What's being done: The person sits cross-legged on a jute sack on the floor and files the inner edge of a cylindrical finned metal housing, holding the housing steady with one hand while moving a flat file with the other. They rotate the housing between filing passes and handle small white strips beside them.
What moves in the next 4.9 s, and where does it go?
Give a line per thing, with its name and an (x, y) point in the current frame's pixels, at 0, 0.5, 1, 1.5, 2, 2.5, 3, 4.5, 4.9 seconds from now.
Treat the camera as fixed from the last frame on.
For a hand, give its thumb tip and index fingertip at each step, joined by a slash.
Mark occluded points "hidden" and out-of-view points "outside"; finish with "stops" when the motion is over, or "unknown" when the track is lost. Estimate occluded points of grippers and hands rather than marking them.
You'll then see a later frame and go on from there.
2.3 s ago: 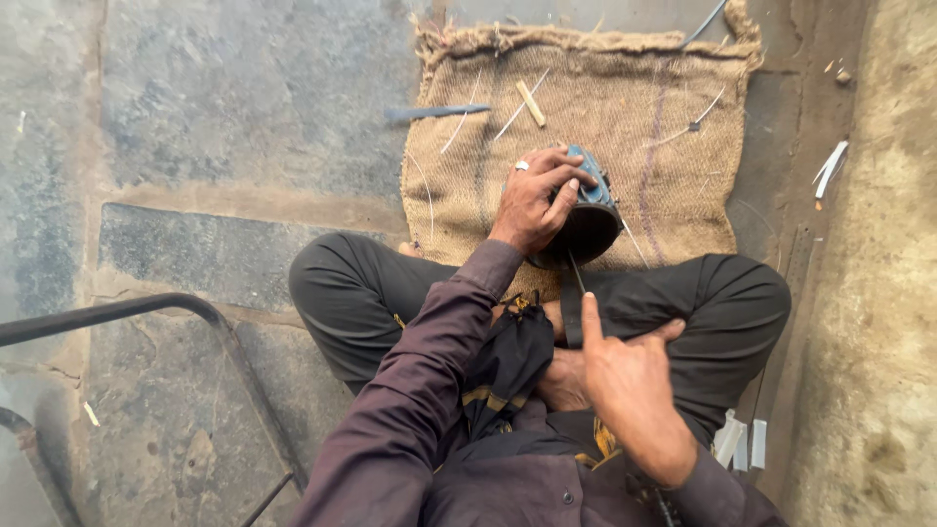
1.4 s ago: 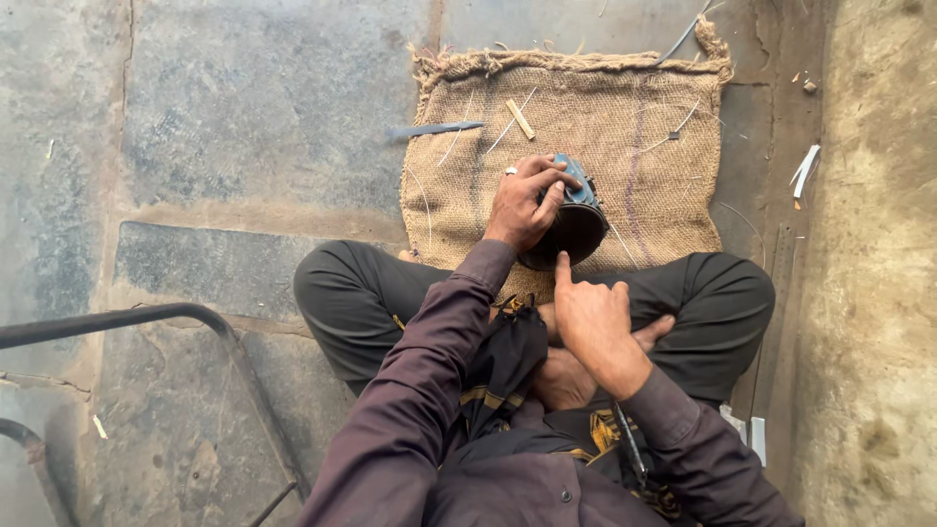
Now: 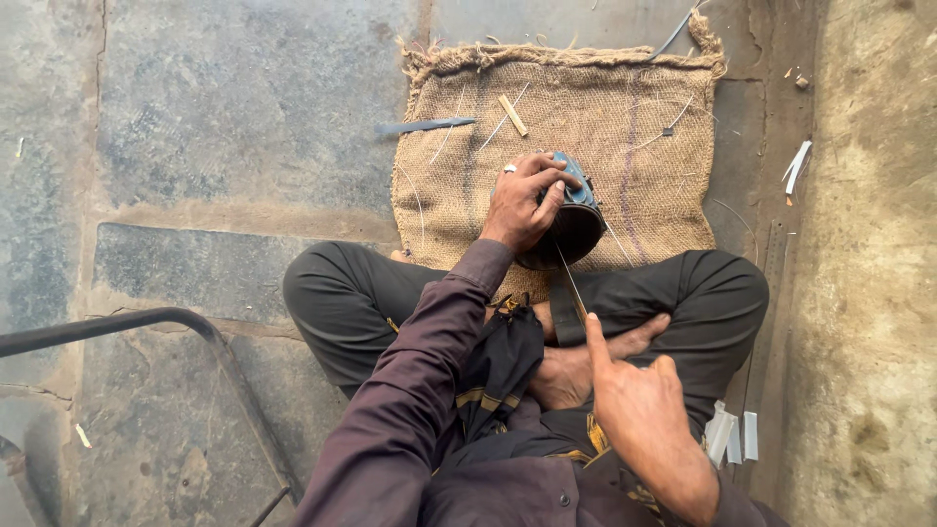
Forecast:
long orange blade with black handle: (609, 369) (589, 342) (607, 354) (590, 343) (598, 356) (591, 343) (598, 353) (603, 352) (589, 364)
left hand: (561, 185)/(573, 185) (563, 188)/(573, 186) (565, 186)/(577, 185) (562, 184)/(574, 184) (568, 189)/(580, 187) (545, 182)/(529, 138) (556, 197)/(539, 148) (548, 190)/(555, 155) (551, 194)/(557, 159)
right hand: (615, 391)/(595, 316) (569, 303)/(563, 253) (614, 370)/(594, 300) (569, 305)/(564, 253) (580, 318)/(573, 265) (584, 360)/(582, 296) (605, 380)/(586, 309) (595, 347)/(593, 294) (569, 313)/(570, 273)

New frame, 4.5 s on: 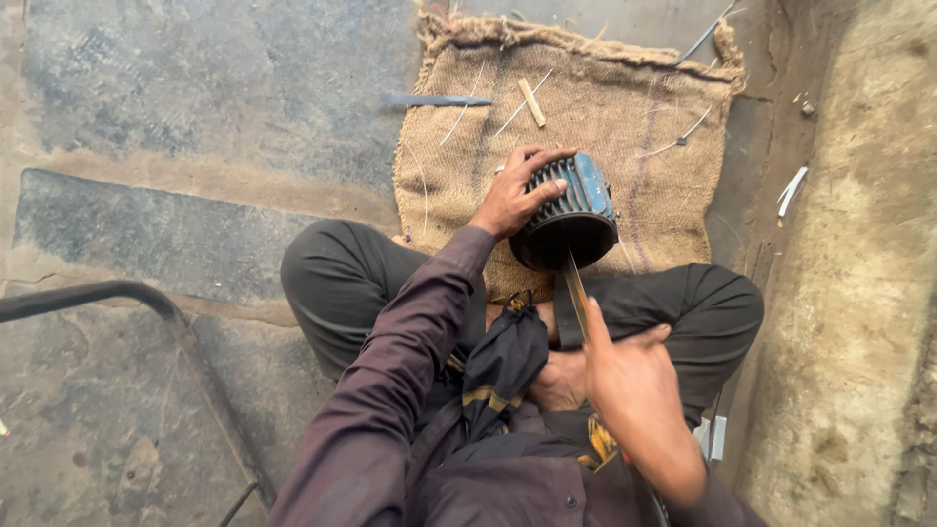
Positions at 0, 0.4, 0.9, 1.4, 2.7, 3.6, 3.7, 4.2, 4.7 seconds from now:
long orange blade with black handle: (603, 357) (589, 369) (569, 340) (575, 342) (584, 377) (589, 397) (590, 396) (634, 427) (610, 400)
left hand: (563, 188)/(571, 151) (565, 192)/(573, 155) (565, 190)/(574, 155) (561, 187)/(572, 151) (559, 184)/(570, 149) (561, 187)/(573, 150) (562, 185)/(572, 150) (569, 192)/(579, 156) (579, 246)/(592, 172)
right hand: (595, 352)/(598, 298) (572, 316)/(576, 275) (553, 300)/(567, 247) (561, 297)/(569, 249) (567, 323)/(576, 275) (576, 345)/(582, 300) (575, 346)/(581, 302) (613, 393)/(608, 330) (595, 345)/(598, 303)

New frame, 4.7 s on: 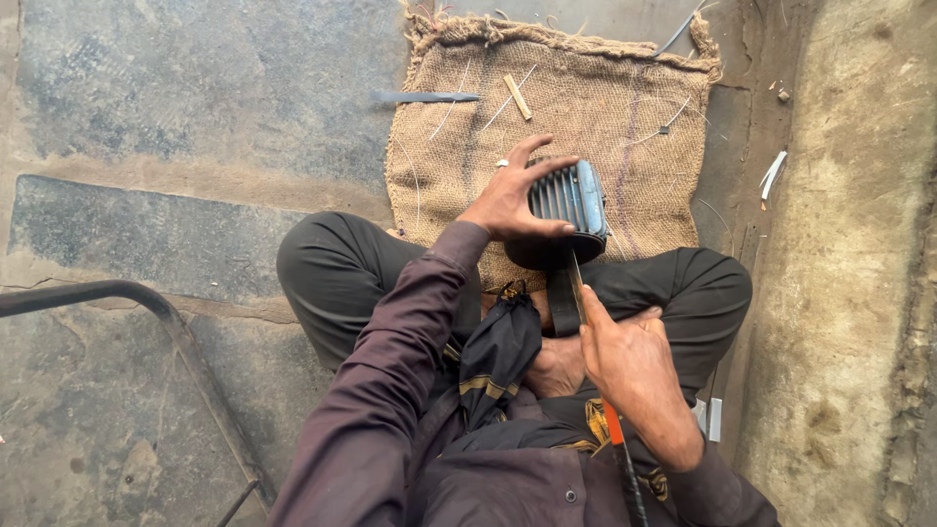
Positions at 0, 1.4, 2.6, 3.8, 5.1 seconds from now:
blue finned metal motor housing: (559, 212) (572, 195) stops
long orange blade with black handle: (602, 381) (585, 361) (570, 330) (622, 347) (603, 352)
left hand: (566, 233)/(576, 161) (568, 194)/(575, 169) stops
right hand: (585, 328)/(586, 286) (572, 304)/(579, 263) (568, 286)/(581, 254) (635, 352)/(610, 324) (604, 373)/(611, 316)

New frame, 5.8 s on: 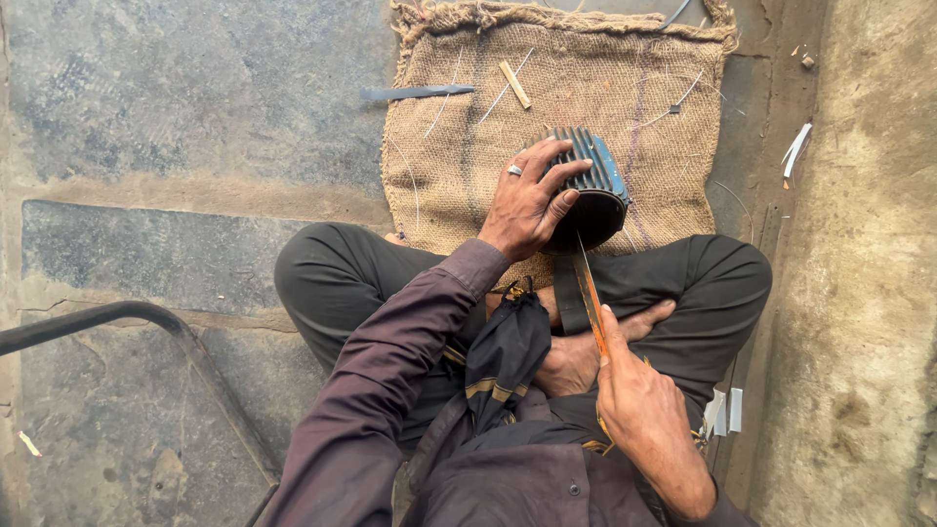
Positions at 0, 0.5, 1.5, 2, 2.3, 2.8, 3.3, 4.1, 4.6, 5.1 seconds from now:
right hand: (604, 364)/(609, 304) (604, 353)/(606, 281) (609, 332)/(605, 271) (600, 315)/(602, 263) (597, 344)/(609, 278) (598, 366)/(620, 297) (598, 345)/(607, 301) (619, 348)/(591, 320) (603, 344)/(588, 318) (609, 334)/(587, 310)

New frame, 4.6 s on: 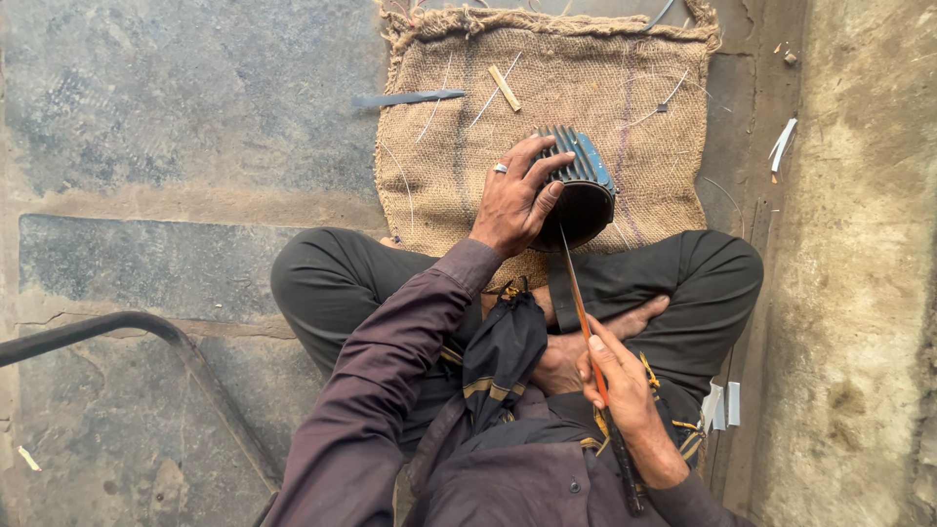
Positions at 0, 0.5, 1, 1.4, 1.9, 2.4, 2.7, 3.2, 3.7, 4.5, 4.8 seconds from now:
long orange blade with black handle: (594, 360) (599, 359) (587, 374) (609, 377) (603, 386) (609, 385) (608, 386) (604, 383) (640, 387) (603, 336) (638, 380)
right hand: (599, 340)/(582, 316) (603, 330)/(582, 308) (588, 355)/(578, 319) (608, 350)/(586, 317) (602, 368)/(588, 334) (616, 375)/(594, 344) (613, 371)/(590, 337) (615, 470)/(617, 396) (668, 483)/(682, 440) (602, 378)/(613, 332) (656, 451)/(655, 389)

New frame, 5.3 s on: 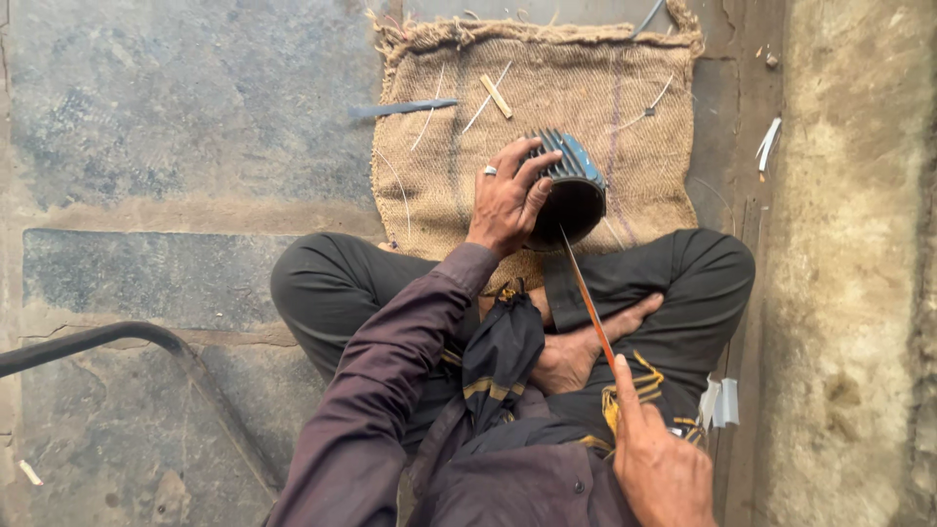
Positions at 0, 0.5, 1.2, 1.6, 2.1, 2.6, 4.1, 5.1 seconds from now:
long orange blade with black handle: (608, 348) (614, 351) (619, 364) (618, 370) (607, 347) (623, 373) (627, 373) (613, 371)
left hand: (549, 182)/(556, 154) (553, 183)/(558, 155) (552, 192)/(558, 164) (554, 195)/(560, 168) (559, 200)/(566, 170) (555, 192)/(560, 163) (551, 189)/(557, 161) (545, 180)/(553, 153)
right hand: (619, 417)/(619, 357) (634, 432)/(633, 375) (636, 435)/(629, 374) (635, 444)/(627, 382) (628, 417)/(627, 357) (641, 446)/(644, 402) (656, 449)/(651, 421) (591, 334)/(593, 336)

